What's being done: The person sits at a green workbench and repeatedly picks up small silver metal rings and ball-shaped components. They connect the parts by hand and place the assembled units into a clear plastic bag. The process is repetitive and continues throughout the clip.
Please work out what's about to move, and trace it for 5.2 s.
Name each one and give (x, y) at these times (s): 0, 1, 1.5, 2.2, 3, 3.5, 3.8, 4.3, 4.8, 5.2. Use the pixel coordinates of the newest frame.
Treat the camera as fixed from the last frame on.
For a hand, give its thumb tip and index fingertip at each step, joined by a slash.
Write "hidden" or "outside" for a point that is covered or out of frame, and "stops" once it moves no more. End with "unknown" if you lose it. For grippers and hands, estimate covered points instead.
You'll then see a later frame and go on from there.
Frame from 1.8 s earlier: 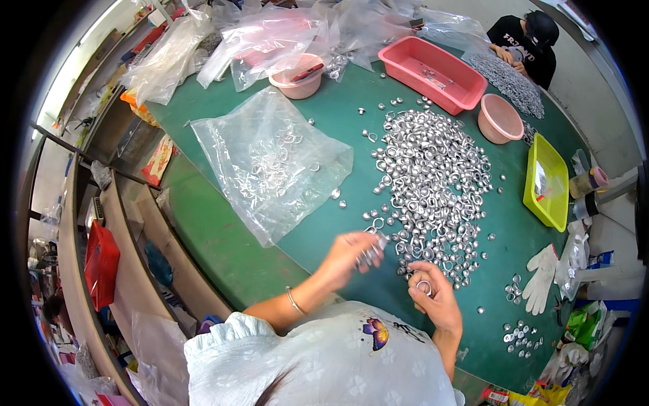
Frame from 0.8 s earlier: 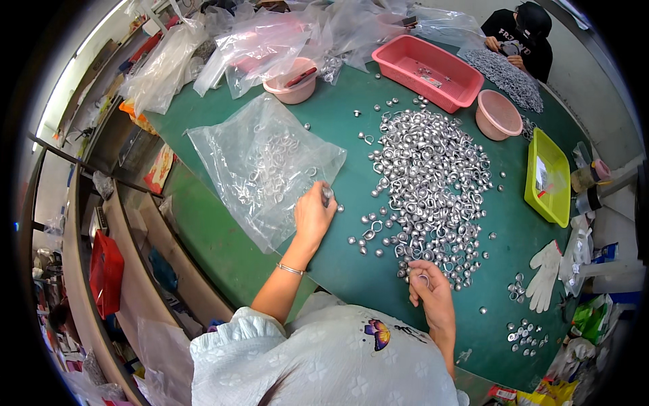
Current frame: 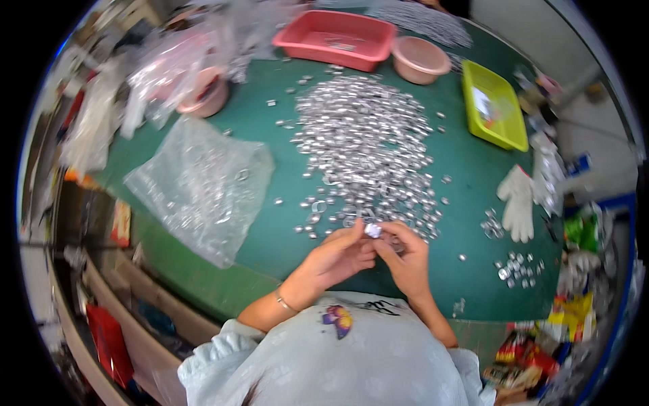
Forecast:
silver metal ring: (393, 244) (502, 208) hidden hidden hidden hidden hidden hidden hidden hidden
silver metal ring: hidden hidden (426, 185) (471, 206) (502, 206) hidden hidden hidden hidden hidden
silver metal ring: hidden hidden hidden hidden hidden hidden hidden (437, 190) (424, 177) (424, 175)
left hand: (354, 216)/(378, 237) (357, 235)/(360, 222) (376, 258)/(390, 244) (382, 237)/(387, 220) (377, 242)/(380, 214) (379, 198)/(384, 175) (390, 175)/(394, 162) (372, 215)/(387, 202) (387, 197)/(397, 176) (370, 234)/(391, 215)
right hand: (373, 244)/(374, 230) (499, 215)/(500, 209) (425, 186)/(429, 189) (474, 207)/(472, 207) (503, 206)/(505, 207) (466, 169)/(470, 165) (411, 189)/(420, 184) (444, 186)/(443, 192) (413, 177)/(415, 173) (426, 177)/(424, 175)

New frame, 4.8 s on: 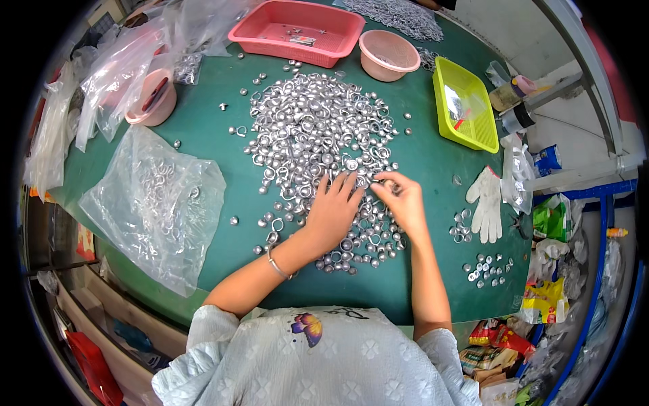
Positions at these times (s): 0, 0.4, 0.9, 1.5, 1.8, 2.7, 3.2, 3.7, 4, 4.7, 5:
silver metal ring: (390, 186) (390, 185) (392, 195) (394, 208) (386, 215) (357, 239) (381, 241) (384, 237) (384, 241) (384, 251) (389, 261)
silver ring with domed cap: hidden hidden hidden hidden (318, 216) (335, 228) (339, 235) (357, 241) (360, 237) (359, 243) (363, 251)
left hand: (350, 207)/(361, 185) (333, 248)/(354, 228) (340, 245)/(350, 224) (326, 236)/(331, 223) (315, 215)/(320, 209) (328, 225)/(334, 216) (338, 231)/(346, 234) (353, 253)/(357, 232) (353, 252)/(357, 232) (351, 253)/(356, 235) (353, 260)/(359, 245)
right hand: (378, 187)/(380, 181) (393, 188)/(390, 185) (353, 194)/(359, 188) (388, 190)/(381, 192) (365, 206)/(368, 204) (344, 233)/(348, 230) (364, 238)/(366, 235) (371, 228)/(364, 228) (370, 232)/(366, 229) (370, 240)/(366, 237) (378, 249)/(374, 245)

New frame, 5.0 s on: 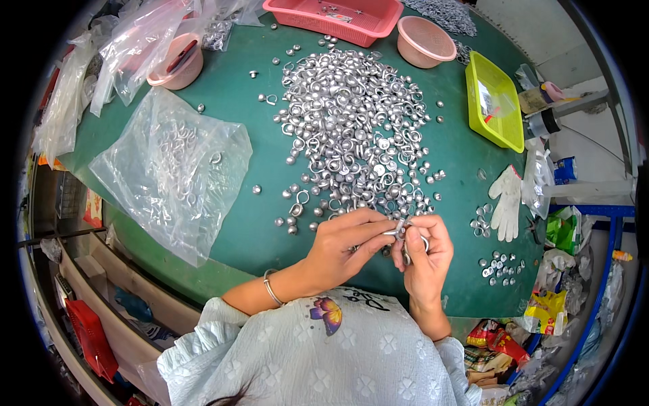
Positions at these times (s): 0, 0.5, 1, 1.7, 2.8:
silver metal ring: (421, 244) (426, 266) (430, 265) (427, 265) (405, 264)
silver ring with domed cap: (396, 230) (401, 250) (403, 249) (402, 253) (376, 241)
left hand: (384, 239)/(393, 224) (392, 261)/(400, 247) (393, 251)/(401, 247) (395, 255)/(401, 250) (369, 242)/(379, 241)
right hand: (412, 230)/(407, 226) (413, 248)/(412, 238) (417, 249)/(410, 243) (412, 250)/(406, 241) (408, 253)/(398, 249)

